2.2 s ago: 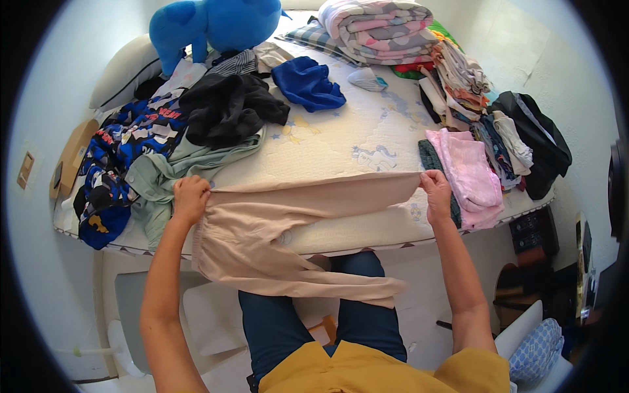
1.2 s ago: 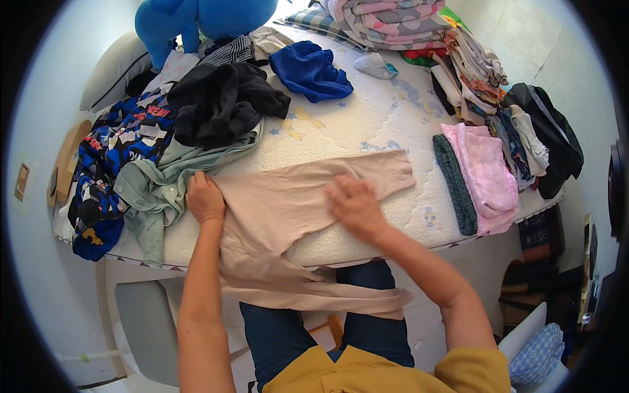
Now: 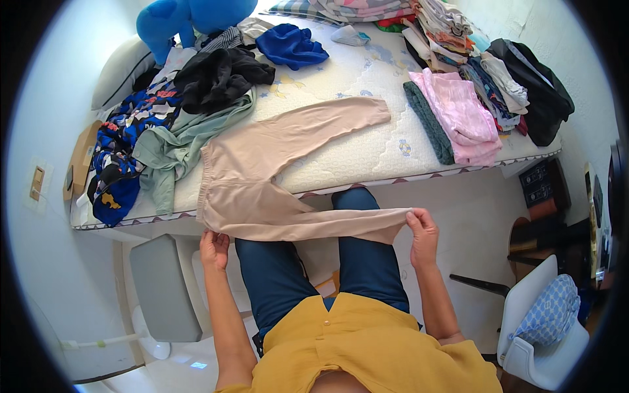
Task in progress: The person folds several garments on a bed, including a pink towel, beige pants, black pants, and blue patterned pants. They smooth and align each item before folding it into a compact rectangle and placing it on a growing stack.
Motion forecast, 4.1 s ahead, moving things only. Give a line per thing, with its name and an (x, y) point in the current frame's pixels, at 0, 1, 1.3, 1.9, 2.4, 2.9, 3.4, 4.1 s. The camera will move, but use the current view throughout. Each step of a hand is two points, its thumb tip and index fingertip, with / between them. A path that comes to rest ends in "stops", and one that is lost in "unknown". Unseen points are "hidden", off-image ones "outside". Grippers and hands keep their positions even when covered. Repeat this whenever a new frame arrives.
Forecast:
beige pants: (260, 172) (263, 183) (262, 181) (265, 181) (261, 181) (282, 146) (288, 143) (289, 139)
left hand: (205, 227)/(211, 222) (196, 222)/(207, 213) (200, 220)/(208, 213) (198, 221)/(202, 213) (192, 224)/(185, 204) (170, 159)/(168, 158) (202, 146)/(199, 140) (200, 147)/(198, 145)
right hand: (409, 215)/(407, 213) (405, 278)/(405, 282) (401, 248)/(399, 253) (405, 269)/(411, 254) (413, 260)/(411, 254) (413, 114)/(412, 111) (388, 105)/(389, 100) (382, 106)/(385, 107)

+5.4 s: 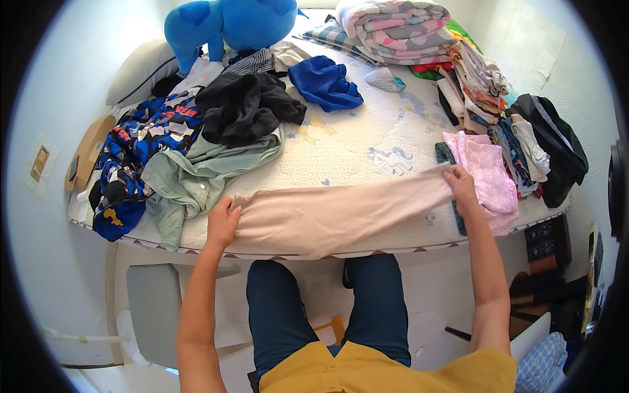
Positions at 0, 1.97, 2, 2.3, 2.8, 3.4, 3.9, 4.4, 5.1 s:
left hand: (235, 204)/(233, 202) (236, 181)/(239, 180) (236, 181)/(238, 179) (237, 182)/(239, 182) (235, 191)/(233, 182) (232, 195)/(228, 183) (230, 189)/(228, 194) (248, 235)/(247, 228) (244, 202)/(235, 202)
right hand: (444, 171)/(443, 171) (315, 252)/(312, 253) (316, 254)/(312, 254) (316, 252)/(313, 252) (337, 253)/(330, 250) (426, 186)/(432, 173) (426, 179)/(426, 173) (413, 198)/(412, 186) unknown

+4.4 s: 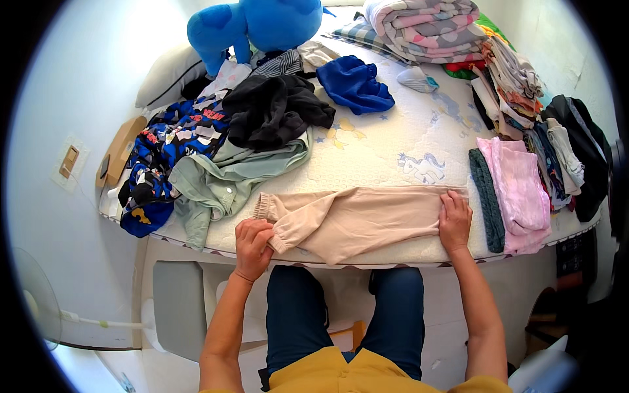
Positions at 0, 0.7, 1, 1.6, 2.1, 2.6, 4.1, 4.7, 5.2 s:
beige pants: (356, 218) (353, 220) (351, 219) (347, 218) (343, 220) (345, 219) (436, 212) (419, 211) (441, 234)
left hand: (272, 240)/(271, 234) (272, 206)/(263, 205) (254, 200)/(250, 203) (263, 223)/(261, 209) (254, 209)/(250, 203) (286, 214)/(283, 194) (432, 161)/(426, 160) (372, 218)/(366, 216) (377, 237)/(377, 206)

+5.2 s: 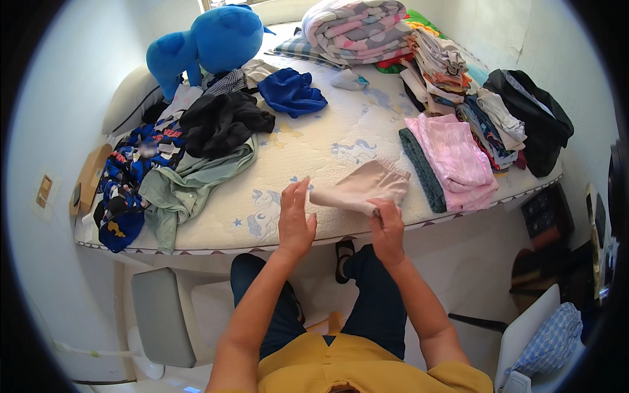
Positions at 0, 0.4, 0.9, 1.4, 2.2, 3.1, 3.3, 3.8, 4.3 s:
beige pants: (364, 189) (351, 214) (321, 244) (346, 236) (405, 263) (442, 50) stops
left hand: (319, 212)/(313, 184) (316, 217)/(314, 211) (287, 204)/(299, 194) (331, 227)/(332, 224) (352, 269)/(357, 262) (311, 196)/(310, 195) (310, 197)/(309, 196) (317, 192)/(315, 193) (322, 185)/(319, 185)
right hand: (372, 213)/(370, 201) (393, 200)/(387, 195) (379, 228)/(343, 231) (393, 228)/(385, 215) (430, 239)/(426, 235) (460, 56)/(462, 59) (467, 58)/(472, 59) (413, 103)/(410, 95) (354, 184)/(355, 168)

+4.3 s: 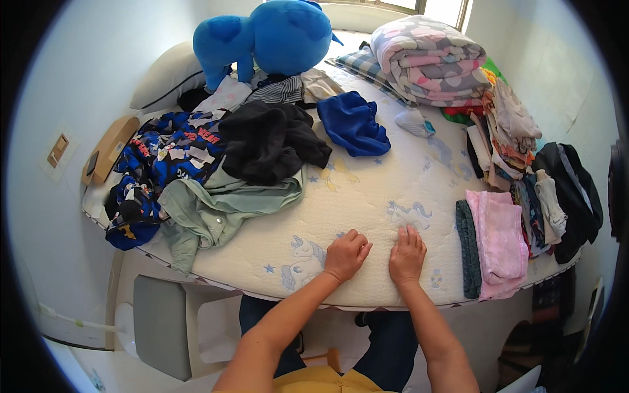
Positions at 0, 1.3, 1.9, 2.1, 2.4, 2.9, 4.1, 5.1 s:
black sweatpants: (269, 140) (354, 243) (355, 266) (360, 281) (368, 271) (405, 322) (428, 375) outside
left hand: (367, 244)/(364, 243) (387, 390)/(387, 382) (378, 381)/(383, 378) (308, 282)/(298, 276) (332, 267)/(316, 245) (382, 366)/(396, 359) (443, 372)/(454, 363) (494, 368)/(500, 359)
right hand: (398, 246)/(403, 230) (398, 241)/(405, 228) (380, 320)/(379, 307) (387, 336)/(387, 325) (385, 333)/(385, 322) (442, 330)/(434, 312) (492, 352)/(500, 346) (537, 383)/(542, 377)

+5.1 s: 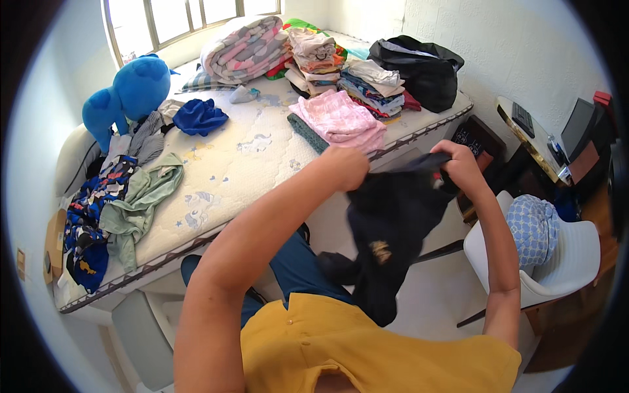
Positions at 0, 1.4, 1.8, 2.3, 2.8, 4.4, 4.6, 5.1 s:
black sweatpants: (393, 221) (227, 146) (206, 196) (211, 201) (209, 198) (214, 215) (221, 211) (220, 210)
light green button shirt: (140, 201) (140, 201) (140, 201) (140, 201) (140, 201) (129, 179) (143, 179) (132, 168)
left hand: (366, 167)/(369, 161) (147, 124)/(149, 104) (138, 217)/(135, 221) (145, 231)/(140, 229) (147, 229)/(142, 227) (113, 151)/(111, 153) (169, 181)/(158, 176) (108, 154)/(106, 158)
right hand: (448, 154)/(443, 144) (329, 142)/(327, 132) (284, 153)/(280, 145) (282, 146)/(291, 145) (293, 120)/(293, 119) (282, 148)/(280, 139) stops

